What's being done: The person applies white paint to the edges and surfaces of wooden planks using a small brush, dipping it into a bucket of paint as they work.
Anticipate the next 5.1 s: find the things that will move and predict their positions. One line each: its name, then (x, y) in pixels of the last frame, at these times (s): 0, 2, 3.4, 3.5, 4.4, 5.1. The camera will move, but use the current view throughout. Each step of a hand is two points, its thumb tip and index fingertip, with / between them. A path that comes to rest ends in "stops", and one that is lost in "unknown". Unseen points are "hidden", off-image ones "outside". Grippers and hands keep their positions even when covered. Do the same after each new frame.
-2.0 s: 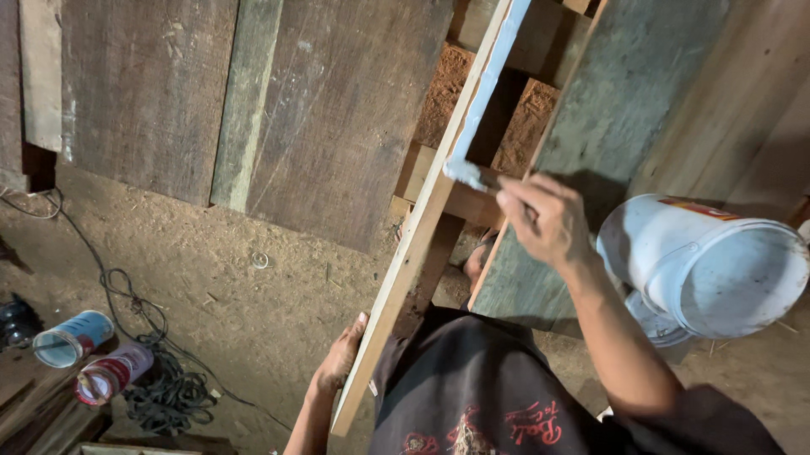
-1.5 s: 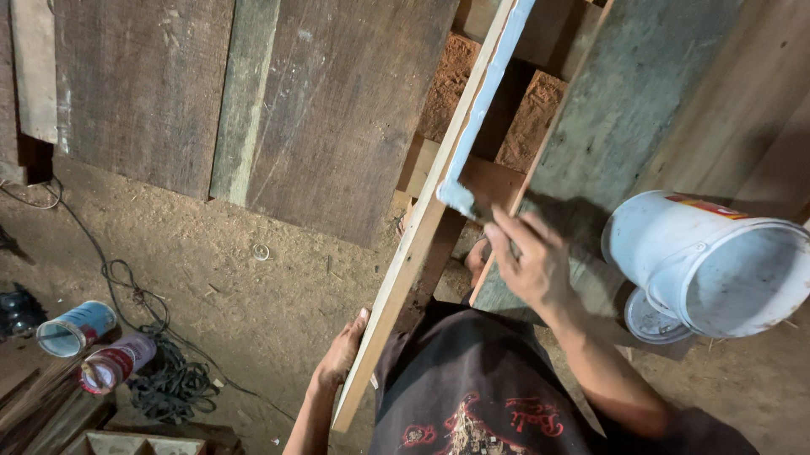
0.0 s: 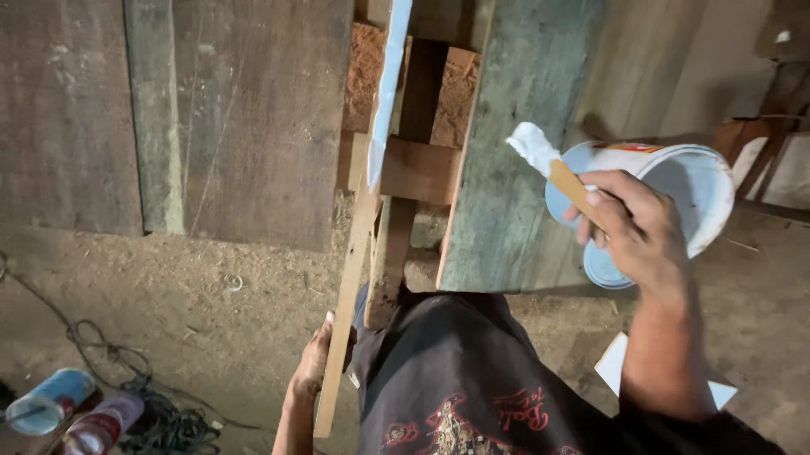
wooden spreader stick with white-coated tip: (563, 177) hidden outside outside outside (452, 14)
narrow pale gray-green plank: (372, 174) (401, 156) (393, 152) stops
left hand: (330, 316)/(354, 353) (332, 323)/(346, 333) (331, 321)/(345, 336) (332, 322)/(349, 338) (332, 322)/(346, 333) (334, 321)/(354, 338)

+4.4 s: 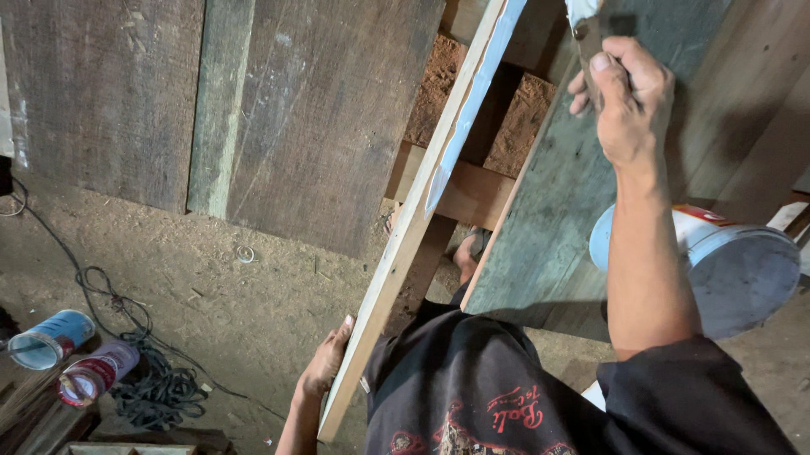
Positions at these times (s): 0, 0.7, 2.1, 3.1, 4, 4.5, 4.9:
wooden spreader stick with white-coated tip: (589, 40) (547, 50) (505, 122) (453, 233) (459, 231) (478, 189) (455, 253)
right hand: (605, 66)/(590, 70) (559, 82)/(563, 63) (526, 142)/(530, 155) (474, 260)/(469, 245) (482, 262)/(480, 247) (494, 218)/(499, 222) (473, 282)/(462, 269)

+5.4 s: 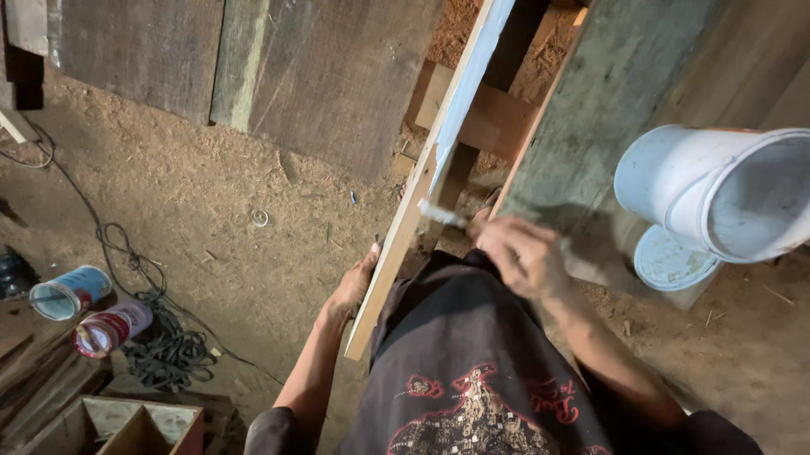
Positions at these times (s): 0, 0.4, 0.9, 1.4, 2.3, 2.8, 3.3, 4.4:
wooden spreader stick with white-coated tip: (463, 224) (779, 219) (764, 202) (696, 184) (737, 203) (734, 235) (507, 177) (492, 202)
narrow pale gray-green plank: (462, 88) (431, 107) (398, 75) (414, 97) (447, 108) (460, 109) (481, 85) (490, 70)
left hand: (377, 249)/(383, 279) (388, 283)/(389, 278) (373, 272)/(392, 285) (410, 293)/(426, 304) (420, 297)/(437, 287) (416, 285)/(428, 303) (400, 262)/(413, 284) (392, 251)/(401, 278)
right hand: (487, 243)/(478, 236) (788, 269)/(768, 245) (782, 245)/(754, 216) (712, 207)/(694, 218) (787, 225)/(772, 241) (800, 270)/(774, 253) (531, 204)/(522, 196) (515, 239)/(504, 229)

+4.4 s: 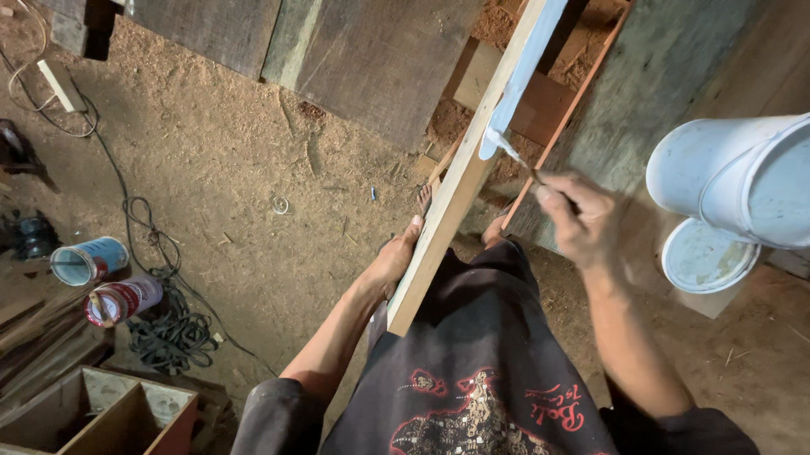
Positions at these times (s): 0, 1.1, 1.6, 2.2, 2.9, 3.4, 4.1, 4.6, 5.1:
wooden spreader stick with white-coated tip: (523, 163) (498, 216) (511, 210) (514, 272) (494, 339) (495, 344) (495, 344) (504, 293) (486, 361)
narrow pale gray-green plank: (526, 51) (529, 53) (522, 78) (516, 105) (510, 115) (507, 127) (504, 126) (506, 134) (501, 145)
left hand: (414, 225)/(420, 254) (416, 222)/(425, 254) (437, 226)/(452, 257) (435, 226)/(445, 252) (435, 219)/(442, 244) (439, 218)/(445, 242) (439, 219)/(447, 240) (438, 217)/(448, 240) (446, 222)/(454, 248)
right hand: (543, 200)/(533, 192) (515, 248)/(511, 243) (540, 241)/(530, 228) (542, 304)/(532, 287) (515, 363)/(507, 347) (526, 363)/(513, 349) (518, 374)/(510, 358) (525, 326)/(516, 312) (520, 385)/(503, 376)

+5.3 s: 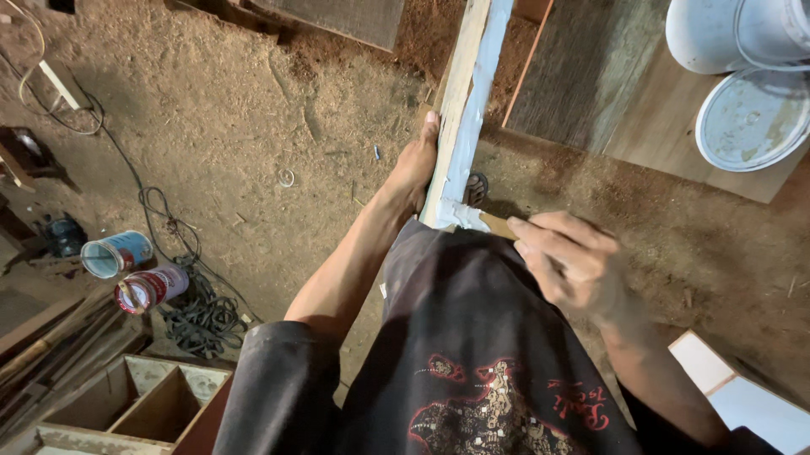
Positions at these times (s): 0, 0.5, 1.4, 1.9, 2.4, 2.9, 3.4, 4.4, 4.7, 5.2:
wooden spreader stick with white-coated tip: (492, 224) (483, 258) (493, 94) (462, 234) (497, 53) (484, 51) outside outside outside outside
narrow pale gray-green plank: (487, 15) (486, 13) outside outside outside outside outside (458, 7) (468, 28) outside
left hand: (431, 120)/(444, 152) (424, 124)/(438, 152) (421, 127)/(437, 163) (418, 128)/(432, 162) (406, 124)/(421, 162) (396, 117)/(410, 161) (382, 118)/(393, 164) (388, 121)/(410, 177) (391, 141)/(406, 178) (400, 113)/(391, 146)
right hand: (532, 277)/(504, 239) (523, 279)/(505, 264) (525, 121)/(514, 113) (490, 252)/(483, 241) (527, 73)/(520, 68) (518, 77)/(515, 67) outside outside outside outside

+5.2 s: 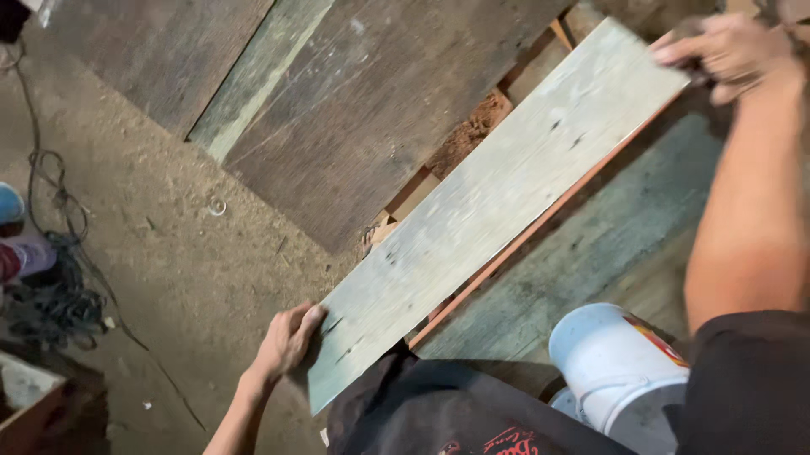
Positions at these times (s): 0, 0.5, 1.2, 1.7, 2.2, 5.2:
wooden spreader stick with white-coated tip: (690, 35) outside outside (723, 44) (732, 150) hidden
narrow pale gray-green plank: (487, 209) (505, 158) (521, 139) (516, 147) (479, 161) (479, 161)
wide weathered gray-green plank: (607, 240) (607, 240) (607, 240) (607, 240) (607, 240) (568, 197)
left hand: (322, 313)/(302, 337) (335, 298)/(334, 284) (336, 283)/(325, 266) (338, 274)/(328, 258) (338, 325)/(330, 318) (382, 333)/(367, 326)
right hand: (654, 59)/(652, 51) (652, 0)/outside outside unknown

